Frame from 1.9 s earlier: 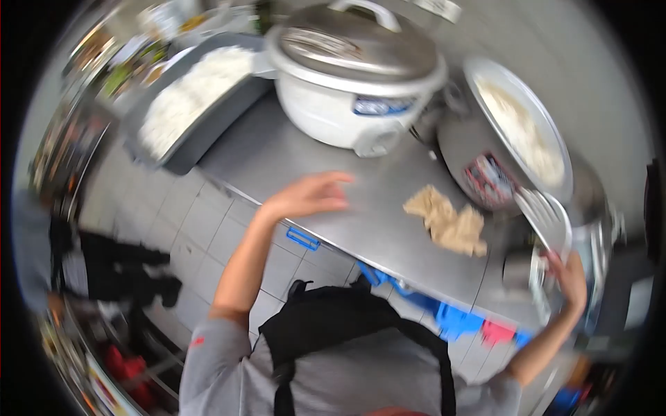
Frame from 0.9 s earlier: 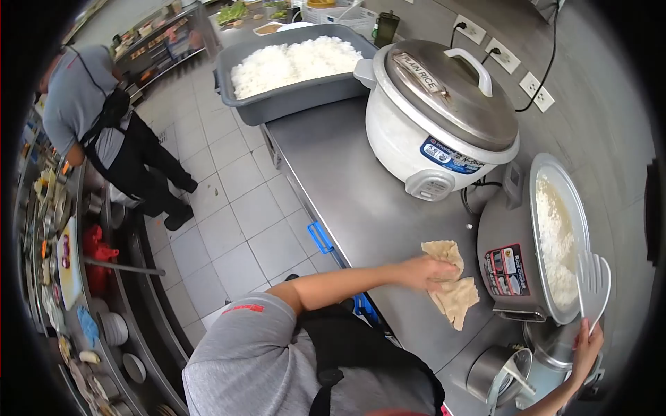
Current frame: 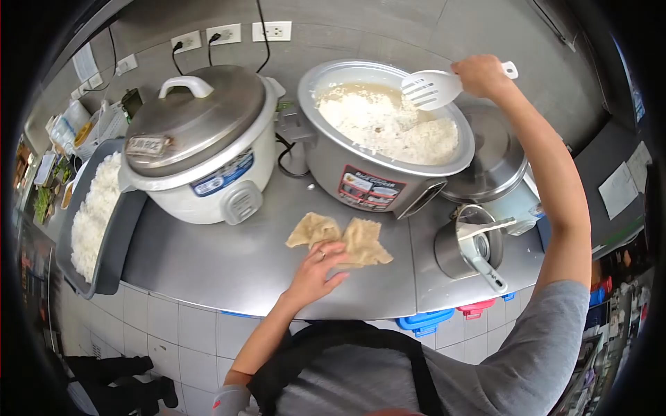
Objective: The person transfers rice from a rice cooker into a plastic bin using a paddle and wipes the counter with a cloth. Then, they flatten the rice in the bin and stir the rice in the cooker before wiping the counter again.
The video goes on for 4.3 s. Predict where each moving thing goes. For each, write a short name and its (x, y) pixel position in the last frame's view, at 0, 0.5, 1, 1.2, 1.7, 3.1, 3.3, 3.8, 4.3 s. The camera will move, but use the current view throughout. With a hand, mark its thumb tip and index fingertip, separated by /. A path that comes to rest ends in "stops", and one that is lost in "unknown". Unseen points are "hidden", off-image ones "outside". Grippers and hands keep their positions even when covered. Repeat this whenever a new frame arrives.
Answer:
white slotted rice paddle: (441, 86) (384, 107) (360, 115) (359, 124) (390, 92) (68, 203) (72, 213) (70, 219) (90, 212)
left hand: (345, 274)/(347, 256) (335, 149)/(302, 135) (349, 139)/(324, 115) (346, 141)/(319, 116) (358, 188)/(314, 156) (100, 345)/(104, 341) (86, 334)/(85, 327) (70, 293)/(75, 287) (70, 284)/(72, 279)
right hand: (469, 78)/(458, 73) (397, 108)/(404, 115) (367, 112)/(371, 114) (366, 122)/(371, 123) (412, 86)/(407, 81) (76, 193)/(73, 188) (82, 207)/(79, 205) (75, 213)/(74, 211) (93, 210)/(93, 206)

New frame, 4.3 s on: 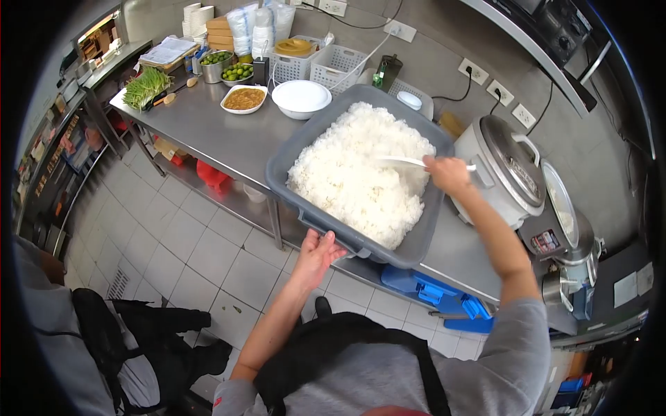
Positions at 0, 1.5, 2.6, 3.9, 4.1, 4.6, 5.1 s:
white slotted rice paddle: (406, 163) (359, 150) (426, 160) (403, 129) (396, 113) (389, 104) (346, 144)
right hand: (430, 169)/(431, 166) (384, 157)/(388, 153) (443, 164)/(450, 164) (415, 135)/(420, 132) (410, 123)/(414, 121) (402, 113)/(409, 112) (374, 148)/(380, 146)

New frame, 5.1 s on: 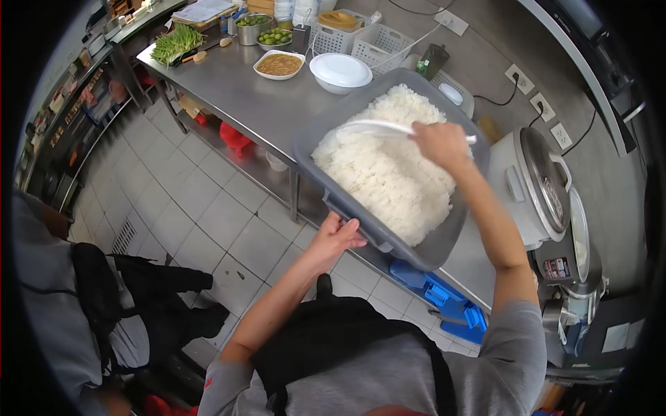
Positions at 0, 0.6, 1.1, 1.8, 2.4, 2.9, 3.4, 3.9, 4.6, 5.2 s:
white slotted rice paddle: (385, 128) (453, 185) (443, 154) (457, 128) (452, 189) (452, 211) (457, 173) (453, 136) (400, 112) (431, 197)
right hand: (414, 138)/(421, 137) (464, 198)/(472, 200) (459, 173)/(467, 175) (480, 135)/(477, 132) (471, 204)/(479, 202) (478, 225)/(488, 222) (478, 198)/(484, 189) (470, 156)/(471, 152) (427, 124)/(425, 116) (464, 209)/(467, 205)

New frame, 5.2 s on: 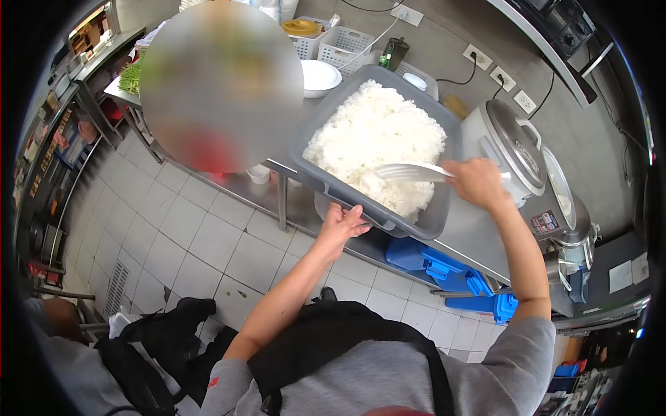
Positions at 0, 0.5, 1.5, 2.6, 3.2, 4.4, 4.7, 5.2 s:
white slotted rice paddle: (420, 173) (438, 126) (493, 224) (517, 376) (550, 314) (548, 236) (518, 206) (409, 137)
beige wiping cloth: (520, 243) (520, 243) (520, 243) (520, 243) (522, 242) (509, 231) (497, 232) (497, 232)
left hand: (359, 205)/(357, 202) (358, 205)/(353, 195) (359, 204)/(356, 199) (368, 220)/(370, 220) (531, 256)/(534, 253) (512, 258)/(527, 239) (473, 291)/(478, 269) (410, 306)/(402, 284)
right hand: (451, 177)/(452, 173) (457, 139)/(461, 135) (495, 253)/(490, 256) (509, 391)/(504, 394) (546, 328)/(543, 332) (552, 252)/(549, 251) (530, 225)/(527, 222) (422, 134)/(419, 129)

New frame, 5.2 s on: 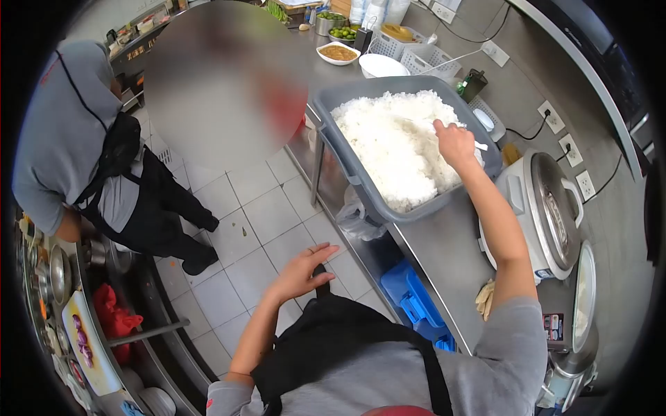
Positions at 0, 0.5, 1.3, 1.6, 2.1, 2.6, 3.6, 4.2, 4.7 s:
white slotted rice paddle: (429, 132) (459, 92) (427, 115) (418, 146) (455, 143) (478, 128) (452, 140) (429, 193) (429, 193)
left hand: (333, 277)/(338, 247) (335, 183)/(324, 158) (334, 145)/(341, 145) (335, 143)/(342, 142) (334, 146)/(340, 148) (342, 154)/(348, 153) (346, 160)/(348, 167) (336, 152)/(339, 154) (374, 284)/(381, 276)
right hand: (443, 134)/(441, 129) (472, 100)/(473, 98) (452, 127)/(452, 125) (448, 158)/(451, 156) (474, 157)/(482, 161) (491, 135)/(498, 134) (471, 163)/(478, 168) (442, 287)/(474, 285) outside

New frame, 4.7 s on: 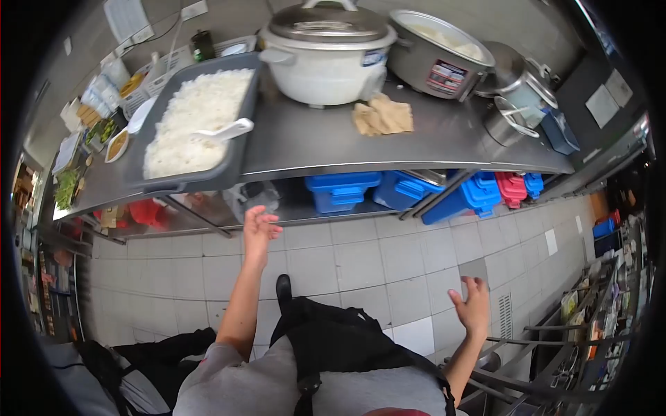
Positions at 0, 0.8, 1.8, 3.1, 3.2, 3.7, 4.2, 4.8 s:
beige wiping cloth: (383, 115) (404, 113) (468, 107) (467, 115) (465, 110) (448, 100) (488, 105) (460, 116)
left hand: (267, 218)/(265, 209) (416, 126)/(414, 118) (432, 36)/(426, 37) (459, 125)/(451, 119) (454, 115)/(444, 113) (438, 90)/(431, 95) (489, 96)/(478, 106) (455, 144)/(439, 125)
right hand: (452, 293)/(465, 279) (526, 217)/(529, 209) (496, 47)/(499, 51) (516, 72)/(521, 71) (521, 77)/(527, 77) (514, 81)/(516, 83) (481, 100)/(472, 98) (450, 110)/(440, 102)

